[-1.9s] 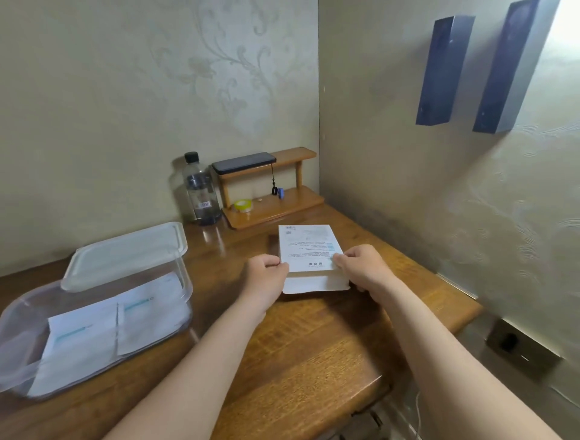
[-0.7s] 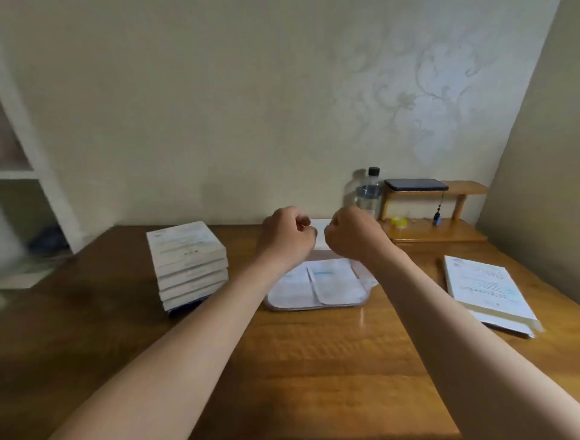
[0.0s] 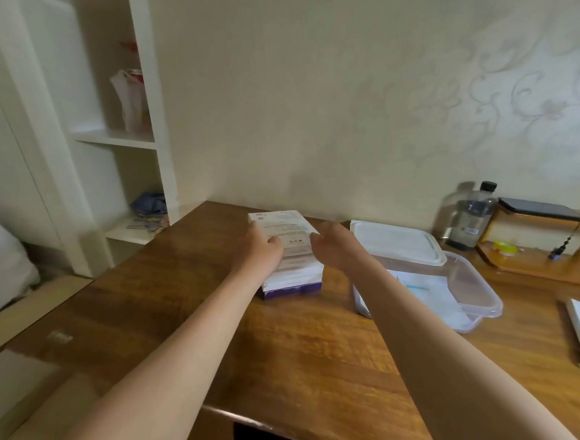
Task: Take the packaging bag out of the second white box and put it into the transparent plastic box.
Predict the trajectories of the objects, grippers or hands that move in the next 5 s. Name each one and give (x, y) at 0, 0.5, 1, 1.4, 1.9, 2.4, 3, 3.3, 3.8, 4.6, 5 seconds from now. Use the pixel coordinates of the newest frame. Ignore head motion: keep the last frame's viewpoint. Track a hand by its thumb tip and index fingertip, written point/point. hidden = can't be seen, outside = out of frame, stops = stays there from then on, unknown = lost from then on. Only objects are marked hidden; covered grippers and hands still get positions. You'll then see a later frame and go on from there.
white printed cardboard box: (285, 231) (294, 228) (368, 216) (396, 223) (399, 224) (398, 226) (398, 225) (386, 222) (383, 223) (402, 221) (405, 225)
left hand: (271, 234)/(267, 220) (273, 217)/(260, 206) (359, 229)/(356, 219) (396, 238)/(390, 220) (396, 236)/(397, 224) (395, 237)/(396, 224) (394, 232)/(395, 220) (382, 230)/(378, 215) (378, 230)/(373, 216) (398, 235)/(394, 215) (402, 236)/(402, 221)
right hand: (315, 234)/(314, 239) (322, 220)/(317, 228) (397, 227)/(398, 217) (430, 244)/(417, 227) (410, 237)/(406, 234) (412, 242)/(409, 242) (425, 243)/(419, 243) (421, 247)/(417, 247) (421, 250)/(419, 250) (437, 244)/(434, 232) (438, 255)/(434, 243)

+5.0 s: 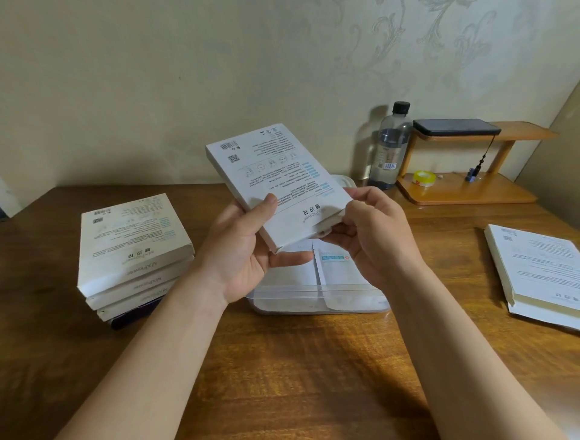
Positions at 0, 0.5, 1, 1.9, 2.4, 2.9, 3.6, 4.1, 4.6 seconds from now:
white printed cardboard box: (279, 183) (272, 185) (280, 191) (276, 196) (275, 197) (279, 193) (251, 187) (254, 187) (263, 182)
left hand: (281, 200)/(285, 176) (267, 193)/(271, 177) (260, 191)/(283, 187) (262, 195)/(274, 184) (258, 194)/(272, 186) (263, 195)/(277, 182) (250, 191)/(257, 176) (253, 189)/(267, 178) (280, 204)/(281, 178)
right hand: (340, 214)/(335, 197) (335, 211)/(327, 184) (341, 213)/(334, 173) (328, 204)/(338, 182) (338, 200)/(341, 171) (345, 199)/(347, 178) (281, 232)/(276, 230) (276, 236)/(281, 233) (318, 204)/(301, 218)

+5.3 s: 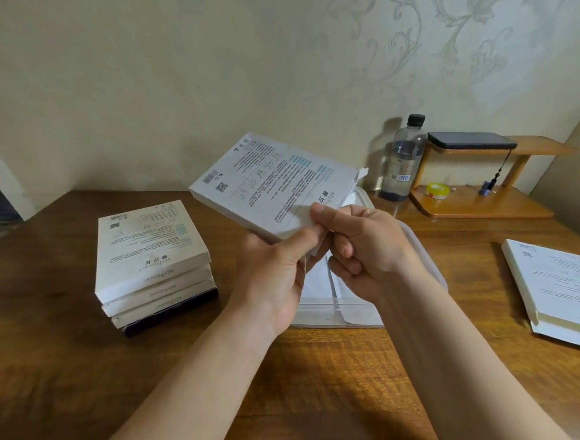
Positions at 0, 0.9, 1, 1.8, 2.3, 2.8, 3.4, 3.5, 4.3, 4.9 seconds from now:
white printed cardboard box: (275, 185) (235, 192) (238, 193) (217, 189) (221, 189) (223, 190) (229, 190) (231, 192) (242, 188) (225, 190)
white sachet with teal label: hidden (311, 218) (319, 212) (317, 262) (303, 282) stops
left hand: (326, 230)/(307, 198) (284, 219)/(260, 195) (283, 216)/(260, 193) (271, 211)/(240, 189) (275, 216)/(244, 190) (276, 216)/(246, 192) (276, 213)/(251, 188) (276, 211)/(253, 188) (277, 215)/(265, 191) (272, 213)/(249, 190)
right hand: (314, 209)/(340, 236) (329, 233)/(316, 200) (343, 217)/(330, 199) (318, 235)/(316, 228) (309, 287)/(297, 242) (300, 314)/(289, 258) (300, 226)/(299, 217) (309, 194)/(305, 193) (288, 199)/(300, 199) (287, 196)/(294, 204)

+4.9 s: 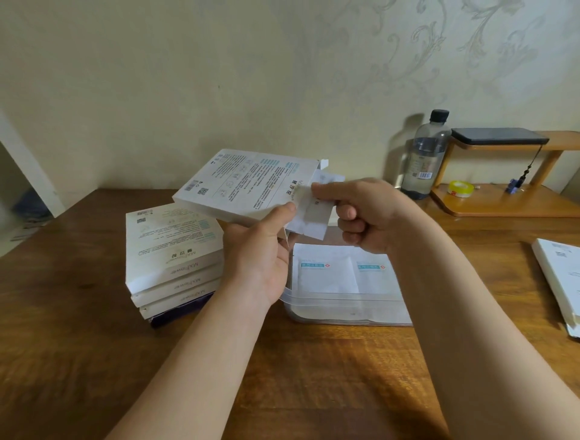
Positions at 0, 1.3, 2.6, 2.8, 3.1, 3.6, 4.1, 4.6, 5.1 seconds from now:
white printed cardboard box: (249, 185) (265, 187) (264, 191) (265, 191) (266, 191) (265, 188) (244, 186) (249, 193) (246, 193)
white sachet with teal label: (314, 205) (398, 233) (382, 283) (382, 282) (383, 282) (394, 290) stops
white sachet with teal label: hidden hidden hidden hidden hidden hidden (333, 197) (339, 198) (352, 235)
left hand: (295, 208)/(272, 186) (294, 197)/(270, 180) (306, 209)/(280, 188) (306, 210)/(280, 190) (308, 210)/(281, 189) (303, 209)/(285, 195) (294, 206)/(266, 188) (296, 207)/(273, 189) (294, 208)/(268, 193)
right hand: (310, 191)/(317, 200) (398, 198)/(400, 192) (368, 308)/(373, 276) (371, 304)/(370, 271) (379, 318)/(373, 269) (320, 196)/(323, 214) (368, 196)/(357, 199) (370, 200)/(361, 185) (367, 206)/(372, 204)

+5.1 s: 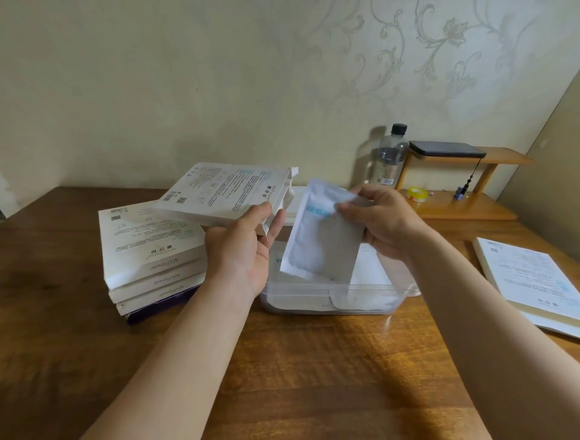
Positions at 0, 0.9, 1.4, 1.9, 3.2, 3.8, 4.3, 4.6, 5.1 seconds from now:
white printed cardboard box: (227, 192) (227, 192) (230, 192) (230, 190) (240, 166) (246, 166) (233, 186) (234, 183) (234, 178)
white sachet with teal label: (324, 232) (300, 270) stops
white sachet with teal label: hidden hidden hidden hidden hidden (303, 220) (308, 206) (351, 187) (361, 225)
left hand: (272, 207)/(248, 193) (273, 207)/(245, 193) (275, 209)/(247, 192) (275, 208)/(248, 192) (292, 216)/(264, 188) (294, 222)/(268, 188) (277, 214)/(258, 190) (279, 214)/(259, 190) (284, 215)/(255, 181)
right hand: (337, 206)/(342, 205) (304, 297)/(292, 249) (296, 303)/(283, 256) (296, 282)/(283, 244) (303, 209)/(290, 208) (306, 213)/(303, 215) (328, 199)/(322, 196) (391, 165)/(368, 149) (371, 196)/(370, 200)

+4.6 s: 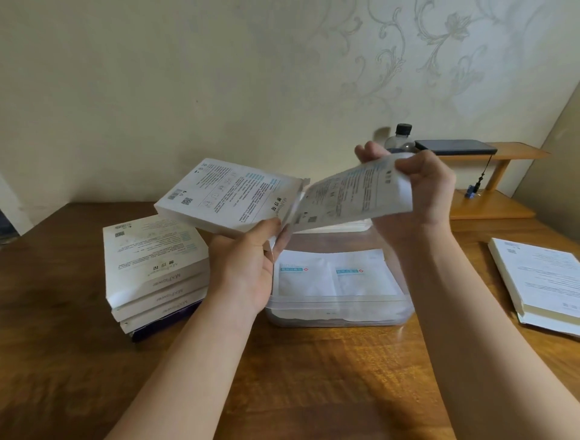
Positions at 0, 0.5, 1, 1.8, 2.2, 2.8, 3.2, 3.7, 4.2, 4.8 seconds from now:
white printed cardboard box: (233, 195) (233, 190) (233, 191) (235, 191) (236, 190) (237, 190) (237, 191) (247, 178) (255, 175) (234, 188)
white sachet with teal label: (352, 195) (369, 235) (372, 242) (357, 277) (354, 287) (353, 286) (352, 287) (362, 304) stops
white sachet with teal label: hidden hidden hidden hidden hidden hidden hidden hidden (314, 234) (340, 207)
left hand: (280, 224)/(259, 201) (286, 225)/(255, 192) (287, 226)/(255, 193) (287, 226)/(256, 196) (289, 226)/(259, 197) (289, 228)/(259, 197) (289, 228)/(260, 196) (303, 224)/(276, 196) (302, 232)/(277, 202) (284, 226)/(258, 202)
right hand: (394, 169)/(370, 154) (375, 201)/(374, 205) (377, 210)/(376, 205) (372, 246)/(363, 237) (344, 301)/(333, 266) (347, 317)/(344, 269) (344, 313)/(366, 282) (310, 232)/(299, 236) (314, 230)/(307, 229) (382, 178)/(351, 160)

